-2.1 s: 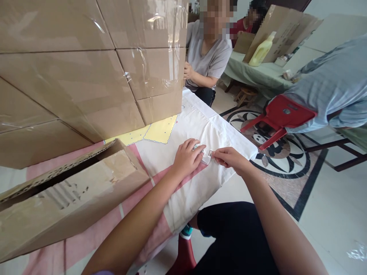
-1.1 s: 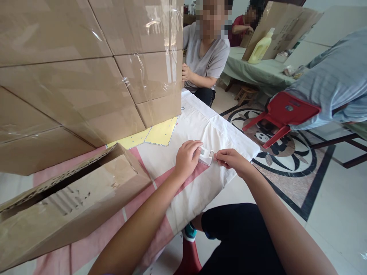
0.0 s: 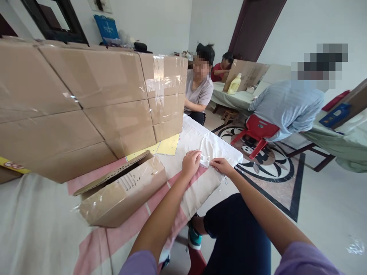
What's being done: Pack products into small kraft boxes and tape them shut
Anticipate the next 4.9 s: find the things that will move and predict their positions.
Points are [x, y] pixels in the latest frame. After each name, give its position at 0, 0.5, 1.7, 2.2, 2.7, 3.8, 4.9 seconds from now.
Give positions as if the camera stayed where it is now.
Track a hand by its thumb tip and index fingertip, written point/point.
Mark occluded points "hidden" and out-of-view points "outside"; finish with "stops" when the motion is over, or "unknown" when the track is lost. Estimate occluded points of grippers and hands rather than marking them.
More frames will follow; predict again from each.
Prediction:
small kraft box with torn top: [125, 191] [125, 191] [125, 191] [125, 191] [129, 197] stops
strip of clear tape: [209, 161] [211, 158] [132, 246] [126, 259] [67, 250] [105, 191] [102, 188]
left hand: [199, 156]/[203, 153] [202, 159]/[205, 156] [132, 252]/[130, 239] [121, 274]/[128, 263] [55, 256]/[67, 259] [104, 200]/[97, 200] [97, 191]/[80, 188]
right hand: [209, 162]/[212, 167] [214, 156]/[214, 161] [139, 250]/[135, 261] [131, 257]/[126, 267] [129, 191]/[124, 169] [133, 192]/[129, 173] [133, 192]/[129, 174]

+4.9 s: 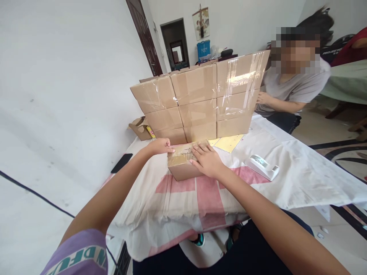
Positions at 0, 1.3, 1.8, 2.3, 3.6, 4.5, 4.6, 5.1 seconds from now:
small kraft box with torn top: [189, 161] [220, 171] [294, 141] [262, 119] stops
small kraft box with old tape: [140, 128] [140, 128] [140, 128] [140, 128] [122, 141] [183, 164] [183, 162] [184, 174]
yellow snack box: [151, 132] [151, 132] [151, 132] [151, 132] [129, 148] [181, 186] [182, 190] [175, 143]
left hand: [174, 152]/[169, 148] [171, 171]/[168, 159] [179, 177]/[182, 168] [148, 162]/[145, 152] [124, 162]/[120, 155] [167, 165]/[170, 154] [173, 165]/[177, 156] [173, 183]/[177, 183]
right hand: [190, 160]/[191, 149] [248, 169]/[256, 141] [287, 145]/[338, 137] [195, 129]/[201, 132] [120, 153]/[121, 155] [195, 190]/[193, 176] [196, 194]/[195, 182] [194, 157]/[198, 153]

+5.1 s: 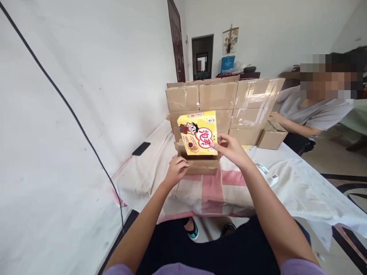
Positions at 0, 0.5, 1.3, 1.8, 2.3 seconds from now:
small kraft box with old tape: [198, 160] [197, 162] [200, 163] [201, 163] [201, 169]
yellow snack box: [198, 134] [192, 162] [198, 160] hidden hidden
left hand: [187, 166]/[190, 167] [184, 174]/[183, 170] [190, 168]/[182, 151] [181, 160]/[179, 151] [180, 161]/[183, 154]
right hand: [211, 145]/[213, 144] [201, 161]/[200, 158] [214, 149]/[210, 146] [218, 143]/[215, 141] [216, 159]/[211, 155]

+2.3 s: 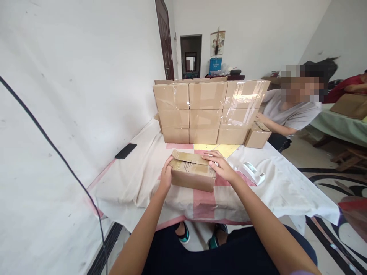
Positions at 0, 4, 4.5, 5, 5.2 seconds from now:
small kraft box with old tape: [193, 172] [186, 166] stops
left hand: [170, 164]/[173, 156] [235, 234]/[232, 229] unknown
right hand: [209, 161]/[203, 157] [207, 158]/[201, 154] [215, 148]/[212, 143] [261, 162]/[260, 163] [267, 168]/[265, 170]

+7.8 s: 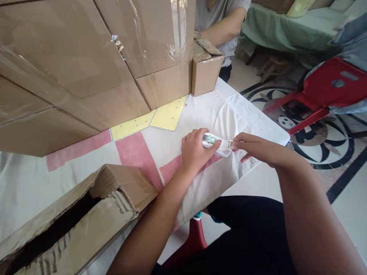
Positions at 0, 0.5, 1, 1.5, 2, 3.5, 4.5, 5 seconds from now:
small kraft box with old tape: [75, 225] [75, 225] [75, 225] [75, 225] [75, 225] [86, 220] [83, 255] [238, 90]
strip of clear tape: [231, 144] [231, 145] [232, 145] [232, 145] [225, 140] [75, 204] hidden hidden
left hand: [218, 141]/[210, 134] [218, 141]/[210, 134] [219, 141]/[210, 134] [217, 141]/[210, 134] [218, 152]/[215, 144] outside/[15, 272] outside unknown
right hand: [230, 146]/[233, 149] [229, 146]/[233, 150] [231, 148]/[234, 151] [230, 153]/[233, 153] [232, 146]/[234, 147] [85, 207]/[89, 210] outside/[78, 248] [279, 147]/[335, 82]

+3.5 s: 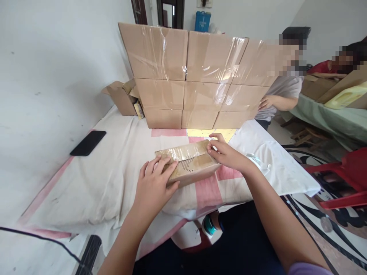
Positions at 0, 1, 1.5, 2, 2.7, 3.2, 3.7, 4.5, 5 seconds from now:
small kraft box with old tape: [188, 163] [186, 175] [284, 134] [257, 120] hidden hidden [261, 120] stops
small kraft box with ragged flaps: [123, 98] [123, 98] [123, 98] [123, 98] [122, 92] [140, 114] [167, 146] [187, 160] [189, 159]
blue and yellow snack bag: [139, 110] [139, 110] [139, 110] [139, 110] [137, 107] [114, 110] [182, 167] [214, 195] [178, 170]
right hand: [211, 151]/[211, 153] [230, 210]/[214, 160] [307, 156]/[331, 141] [252, 109]/[267, 102] [133, 110]/[137, 105] [103, 115]/[100, 115] [175, 180]/[164, 166] [225, 199]/[215, 185] [190, 163]/[189, 168]

